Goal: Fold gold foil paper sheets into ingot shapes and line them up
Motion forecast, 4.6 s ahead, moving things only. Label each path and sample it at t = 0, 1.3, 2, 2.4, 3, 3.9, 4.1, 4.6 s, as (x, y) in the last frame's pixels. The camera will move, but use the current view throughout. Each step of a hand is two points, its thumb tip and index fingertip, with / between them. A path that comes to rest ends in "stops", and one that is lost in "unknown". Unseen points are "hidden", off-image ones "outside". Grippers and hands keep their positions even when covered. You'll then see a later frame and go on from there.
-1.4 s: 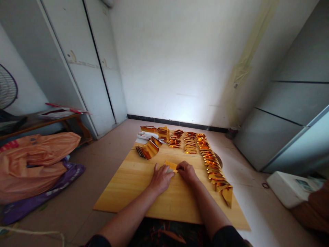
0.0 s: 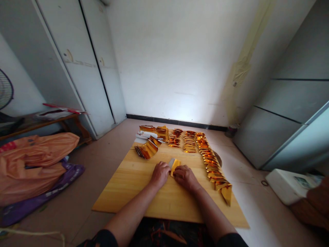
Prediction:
left hand: (168, 170)/(171, 173) (164, 176)/(173, 175) (165, 177)/(171, 175) (163, 178)/(171, 175) (161, 177)/(170, 176) (164, 177)/(171, 174) (166, 180)/(172, 175) (167, 180)/(173, 176)
right hand: (176, 177)/(172, 176) (175, 176)/(173, 178) (174, 175)/(172, 176) (175, 172)/(174, 175) (173, 169)/(173, 171) (173, 170)/(174, 170) (174, 170)/(174, 170) (179, 168)/(176, 170)

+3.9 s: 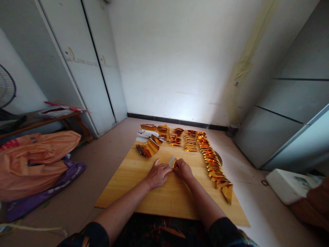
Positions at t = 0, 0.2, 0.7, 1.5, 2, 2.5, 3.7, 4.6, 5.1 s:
left hand: (165, 175)/(172, 173) (167, 178)/(173, 174) (167, 178)/(174, 175) (166, 166)/(165, 169) (165, 167)/(166, 170) (166, 171)/(167, 171) (167, 174)/(168, 172) (168, 174)/(171, 171) (170, 175)/(171, 172)
right hand: (174, 168)/(175, 169) (175, 169)/(175, 169) (179, 167)/(176, 168) (173, 174)/(172, 177) (174, 176)/(174, 177) (174, 175)/(175, 178) (175, 168)/(176, 171) (176, 169)/(176, 168) (177, 170)/(176, 166)

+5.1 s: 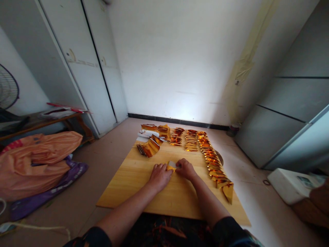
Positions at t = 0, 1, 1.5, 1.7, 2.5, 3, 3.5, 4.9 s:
left hand: (170, 174)/(172, 171) (163, 169)/(165, 171) (163, 170)/(165, 171) (164, 172)/(165, 172) (164, 172)/(165, 171) (164, 173)/(167, 173) (165, 173)/(167, 173) (165, 175)/(169, 174)
right hand: (178, 169)/(177, 166) (171, 178)/(168, 175) (168, 174)/(167, 177) (170, 173)/(166, 174) (169, 169)/(169, 172) (170, 170)/(169, 171) (174, 170)/(170, 163) (173, 174)/(170, 176)

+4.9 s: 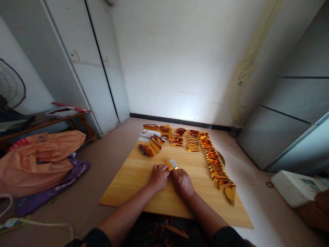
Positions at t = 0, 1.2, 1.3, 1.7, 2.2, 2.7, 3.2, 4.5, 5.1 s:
left hand: (166, 175)/(171, 175) (167, 162)/(172, 159) (167, 162)/(172, 159) (169, 165)/(170, 167) (166, 170)/(169, 169) (168, 170)/(168, 169) (168, 171)/(169, 170) (167, 165)/(171, 163) (167, 163)/(169, 162)
right hand: (175, 174)/(172, 176) (172, 175)/(172, 178) (173, 176)/(172, 178) (173, 175)/(172, 177) (175, 172)/(176, 174) (173, 173)/(174, 175) (175, 171)/(176, 174) (180, 165)/(177, 166) (181, 165)/(180, 166)

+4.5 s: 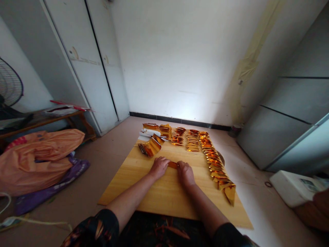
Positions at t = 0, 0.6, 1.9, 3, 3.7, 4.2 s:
left hand: (166, 164)/(171, 163) (166, 163)/(169, 161) (171, 168)/(172, 168) (166, 171)/(170, 171) (168, 170)/(170, 171) (168, 166)/(169, 166)

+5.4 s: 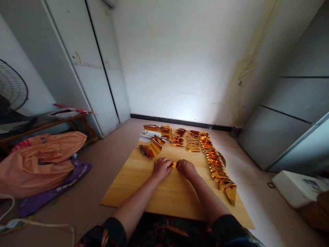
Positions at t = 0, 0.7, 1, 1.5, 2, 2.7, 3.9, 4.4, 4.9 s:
gold foil paper sheet: (174, 165) (174, 166) (170, 162) (171, 162) (172, 162) (174, 163) (178, 163) (186, 160) (191, 158)
left hand: (171, 168)/(173, 164) (171, 165)/(173, 164) (169, 162)/(166, 151) (170, 166)/(166, 152) (170, 167)/(167, 152) (171, 163)/(169, 154) (172, 165)/(174, 159) (179, 160)/(179, 155) (187, 162)/(185, 154)
right hand: (178, 165)/(177, 166) (176, 166)/(177, 167) (175, 164)/(175, 168) (177, 164)/(177, 167) (178, 162)/(178, 167) (181, 164)/(180, 167) (181, 164)/(180, 164) (194, 161)/(192, 161) (198, 158)/(197, 160)

